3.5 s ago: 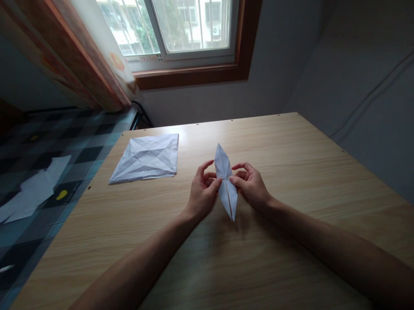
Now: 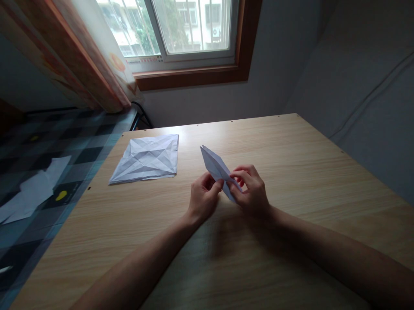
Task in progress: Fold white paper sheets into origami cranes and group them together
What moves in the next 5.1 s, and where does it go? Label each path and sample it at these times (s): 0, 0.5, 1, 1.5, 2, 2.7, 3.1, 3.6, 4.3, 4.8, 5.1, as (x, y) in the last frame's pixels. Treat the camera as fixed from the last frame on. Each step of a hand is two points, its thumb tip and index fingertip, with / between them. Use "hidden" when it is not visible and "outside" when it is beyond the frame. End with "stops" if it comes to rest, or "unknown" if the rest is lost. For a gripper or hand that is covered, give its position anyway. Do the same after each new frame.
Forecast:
white origami crane: (221, 173) (213, 168) (216, 174) (214, 172) (219, 181) (223, 189) (227, 190) (226, 189) (229, 187) stops
left hand: (223, 181)/(222, 182) (217, 177)/(222, 178) (226, 182)/(225, 180) (227, 185)/(223, 179) (224, 182)/(222, 183) (220, 177)/(213, 186) (222, 179)/(213, 173) (224, 185)/(226, 178) (226, 187)/(225, 177) (227, 185)/(215, 184) (227, 184)/(221, 183)
right hand: (232, 182)/(229, 178) (225, 190)/(218, 180) (226, 187)/(228, 169) (231, 182)/(224, 180) (224, 183)/(231, 183) (225, 183)/(227, 181) (225, 184)/(231, 175) (230, 191)/(230, 180) (234, 187)/(229, 179) (229, 182)/(234, 173) (229, 182)/(234, 173)

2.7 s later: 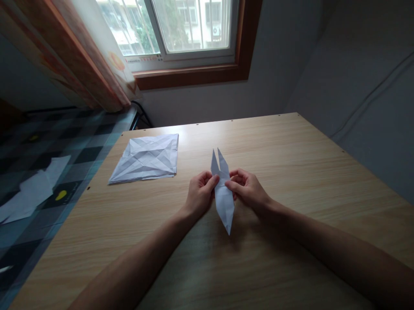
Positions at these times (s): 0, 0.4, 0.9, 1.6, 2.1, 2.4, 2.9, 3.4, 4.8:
left hand: (221, 177)/(213, 186) (222, 179)/(213, 173) (224, 185)/(226, 178) (226, 187)/(225, 177) (227, 185)/(215, 184) (227, 184)/(221, 183) (219, 178)/(223, 178) (221, 177)/(208, 170) (224, 182)/(220, 186)
right hand: (225, 183)/(227, 181) (226, 184)/(232, 175) (230, 191)/(230, 180) (235, 187)/(229, 179) (230, 182)/(234, 172) (229, 181)/(234, 173) (233, 183)/(223, 178) (230, 187)/(226, 179) (225, 187)/(228, 191)

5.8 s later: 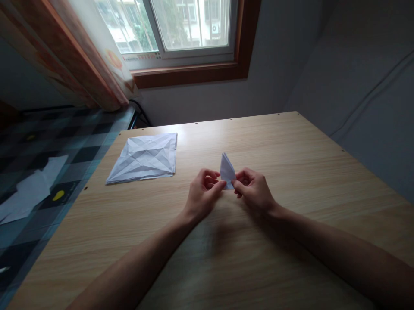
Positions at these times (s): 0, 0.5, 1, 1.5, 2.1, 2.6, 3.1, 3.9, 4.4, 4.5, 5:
white origami crane: (227, 173) (222, 172) (224, 171) (226, 175) (225, 181) (223, 180) (224, 189) (224, 194) stops
left hand: (226, 181)/(217, 178) (231, 188)/(225, 178) (225, 183)/(220, 178) (223, 183)/(215, 176) (225, 182)/(221, 183) (225, 185)/(214, 175) (227, 190)/(223, 179) (229, 191)/(225, 182) (229, 189)/(224, 181) (228, 187)/(224, 181) (228, 185)/(218, 183)
right hand: (230, 182)/(233, 183) (225, 195)/(227, 183) (226, 191)/(230, 179) (228, 185)/(227, 179) (224, 191)/(227, 189) (225, 193)/(225, 183) (233, 186)/(233, 170) (235, 185)/(234, 179) (234, 186)/(235, 187) (233, 187)/(234, 190) (227, 184)/(230, 183)

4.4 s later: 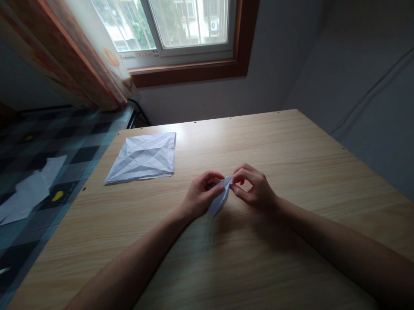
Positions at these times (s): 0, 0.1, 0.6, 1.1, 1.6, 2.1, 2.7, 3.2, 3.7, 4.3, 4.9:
white origami crane: (221, 195) (221, 195) (221, 194) (225, 184) (225, 182) (225, 177) (223, 179) (224, 181) (222, 183) (224, 189) (231, 184)
left hand: (228, 188)/(223, 181) (227, 187)/(223, 180) (227, 184)/(217, 183) (226, 184)/(218, 179) (224, 184)/(216, 177) (230, 193)/(222, 191) (230, 197)/(223, 194) (227, 199)/(226, 195) (216, 192)/(221, 194) (218, 195)/(215, 199) (213, 188)/(216, 192)
right hand: (233, 186)/(234, 187) (232, 187)/(233, 189) (226, 184)/(229, 182) (233, 173)/(237, 179) (230, 176)/(232, 182) (228, 184)/(231, 184) (228, 199)/(228, 188) (229, 197)/(229, 189) (226, 196)/(227, 191) (225, 196)/(225, 189) (241, 172)/(240, 174)

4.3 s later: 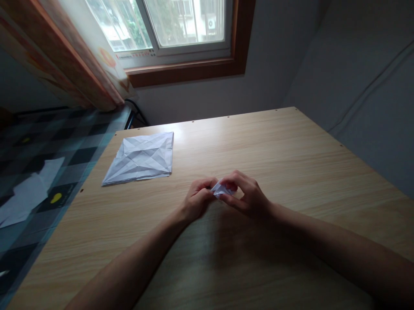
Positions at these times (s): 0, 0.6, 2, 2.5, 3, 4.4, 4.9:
white origami crane: (221, 189) (228, 184) (228, 178) (227, 168) (226, 167) (275, 131) (278, 132)
left hand: (214, 195)/(212, 199) (210, 188)/(213, 192) (213, 178)/(210, 176) (205, 172)/(198, 169) (204, 172)/(196, 169) (204, 173)/(200, 171) (205, 174)/(199, 171)
right hand: (221, 196)/(221, 189) (237, 171)/(237, 173) (237, 162)/(242, 164) (246, 156)/(251, 154) (247, 156)/(251, 154) (288, 135)/(293, 137) (280, 142)/(289, 135)

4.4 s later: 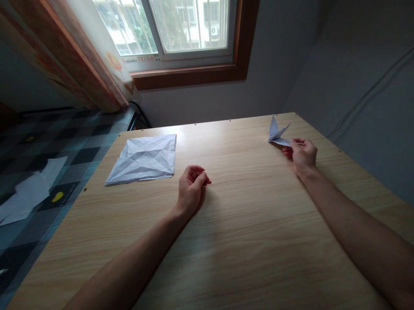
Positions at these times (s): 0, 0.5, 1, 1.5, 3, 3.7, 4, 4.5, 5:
creased white paper sheet: (144, 158) (144, 158) (144, 158) (144, 158) (202, 131) (231, 178) (232, 185) (233, 187) (233, 182)
left hand: (207, 174)/(203, 172) (208, 175)/(203, 172) (207, 175)/(203, 174) (173, 168)/(160, 160) (174, 148)/(171, 152) (223, 205)/(224, 182) (228, 217)/(231, 189) (223, 225)/(221, 188) unknown
right hand: (289, 139)/(294, 142) (281, 146)/(290, 139) (284, 153)/(283, 145) (296, 150)/(304, 139) (278, 157)/(280, 142) (246, 183)/(242, 163) (237, 211)/(226, 185) (251, 200)/(242, 175) (264, 210)/(245, 184)

